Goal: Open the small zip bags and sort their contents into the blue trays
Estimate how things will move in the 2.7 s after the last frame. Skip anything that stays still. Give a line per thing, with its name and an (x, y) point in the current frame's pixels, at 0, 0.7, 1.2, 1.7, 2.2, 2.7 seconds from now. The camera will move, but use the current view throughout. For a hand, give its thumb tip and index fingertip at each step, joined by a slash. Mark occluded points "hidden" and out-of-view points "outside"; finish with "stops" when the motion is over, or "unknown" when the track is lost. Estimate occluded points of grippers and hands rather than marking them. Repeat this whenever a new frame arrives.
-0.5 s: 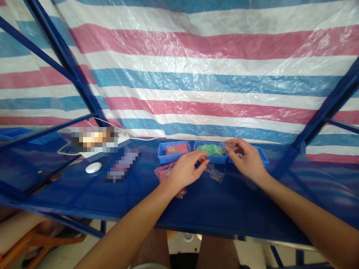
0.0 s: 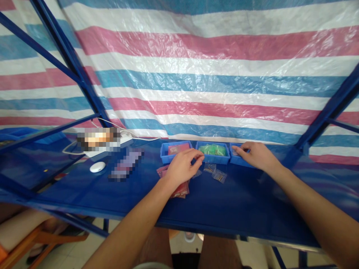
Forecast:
small clear zip bag: (197, 174) (202, 170) (201, 162) (209, 165) (213, 161) (214, 164)
left hand: (204, 158)/(205, 158) (202, 172)/(208, 171) (201, 162)/(207, 161) (213, 161)/(214, 159) (213, 163)/(212, 155) (213, 166)/(214, 156)
right hand: (237, 149)/(240, 154) (228, 152)/(234, 161) (225, 156)/(228, 165) (215, 169)/(213, 158) (216, 163)/(216, 157) (216, 165)/(216, 160)

